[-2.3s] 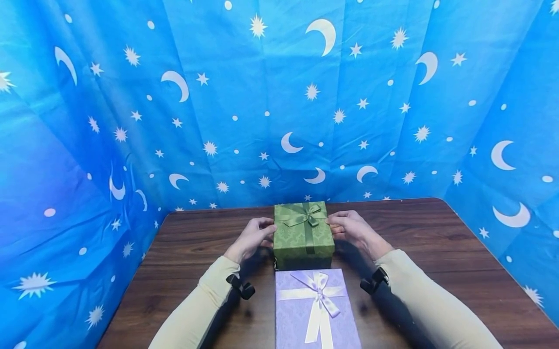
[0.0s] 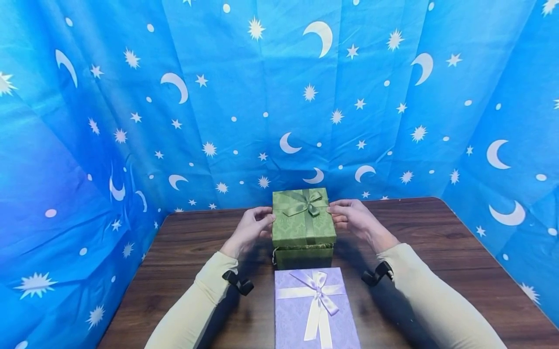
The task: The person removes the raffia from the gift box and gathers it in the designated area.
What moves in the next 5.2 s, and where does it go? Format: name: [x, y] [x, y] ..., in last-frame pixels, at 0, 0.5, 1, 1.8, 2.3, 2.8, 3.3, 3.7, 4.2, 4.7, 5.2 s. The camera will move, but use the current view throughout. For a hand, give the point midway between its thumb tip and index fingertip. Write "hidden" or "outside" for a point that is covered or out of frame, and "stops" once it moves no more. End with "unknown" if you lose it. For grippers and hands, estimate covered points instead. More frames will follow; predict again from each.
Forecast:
left hand: [278, 213] [276, 207] [273, 205] [274, 212] [273, 217] [273, 223] stops
right hand: [331, 208] [333, 199] [335, 199] [338, 206] [340, 211] [341, 221] [345, 204] [350, 189] [341, 206] [338, 211] [337, 213]

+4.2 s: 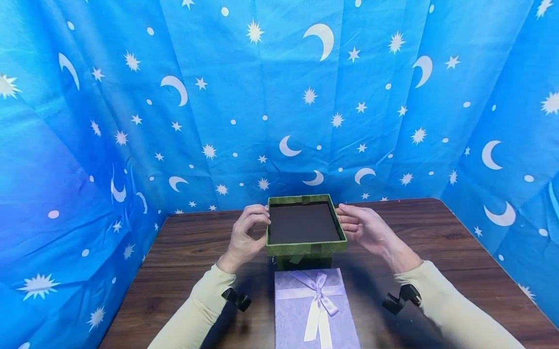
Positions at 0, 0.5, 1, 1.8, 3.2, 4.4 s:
green gift box lid with bow: [304, 223] [305, 224] [303, 226] [303, 227] [285, 226] [237, 227]
left hand: [275, 227] [276, 227] [276, 228] [262, 214] [257, 219] [215, 223]
right hand: [340, 209] [338, 214] [336, 216] [335, 219] [318, 215] [266, 218]

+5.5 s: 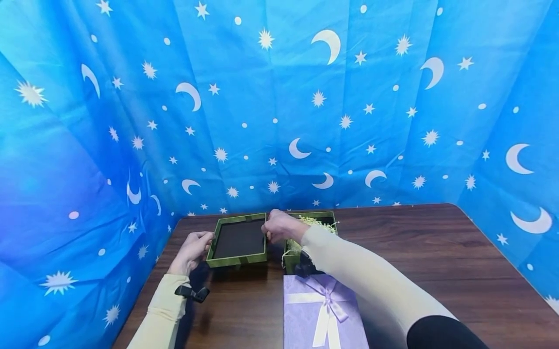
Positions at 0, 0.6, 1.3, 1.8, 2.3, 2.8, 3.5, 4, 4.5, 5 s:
green gift box lid with bow: [239, 239] [234, 243] [230, 246] [227, 250] [224, 253] [224, 256] [226, 256] [227, 255] stops
left hand: [219, 234] [215, 241] [213, 242] [211, 244] [208, 248] [210, 250] [211, 253] [210, 253] [211, 250] [215, 238]
right hand: [269, 232] [264, 235] [261, 237] [260, 238] [257, 243] [257, 246] [257, 250] [257, 250] [255, 238] [248, 230]

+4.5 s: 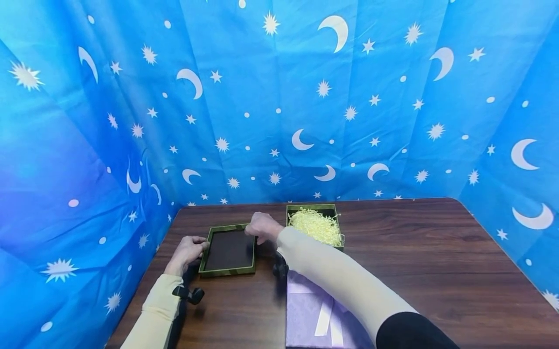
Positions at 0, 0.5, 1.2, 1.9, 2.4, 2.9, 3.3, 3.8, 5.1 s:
left hand: [212, 242] [216, 230] [234, 223] [255, 218] [270, 221] [279, 223] [287, 229] [292, 232] [292, 231]
right hand: [256, 230] [250, 222] [267, 210] [293, 209] [302, 213] [304, 220] [303, 223] [304, 230] [303, 238]

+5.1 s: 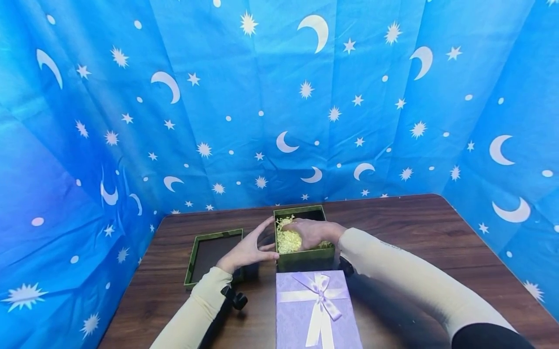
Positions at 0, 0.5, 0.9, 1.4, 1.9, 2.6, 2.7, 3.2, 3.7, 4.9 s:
bunch of pale yellow raffia: [290, 238] [289, 239] [290, 239] [290, 238] [293, 235] [298, 232] [298, 231] [300, 226] [303, 221] [316, 210]
right hand: [291, 242] [296, 242] [298, 241] [299, 237] [299, 230] [301, 220] [301, 219] [305, 209] [310, 203] [330, 190]

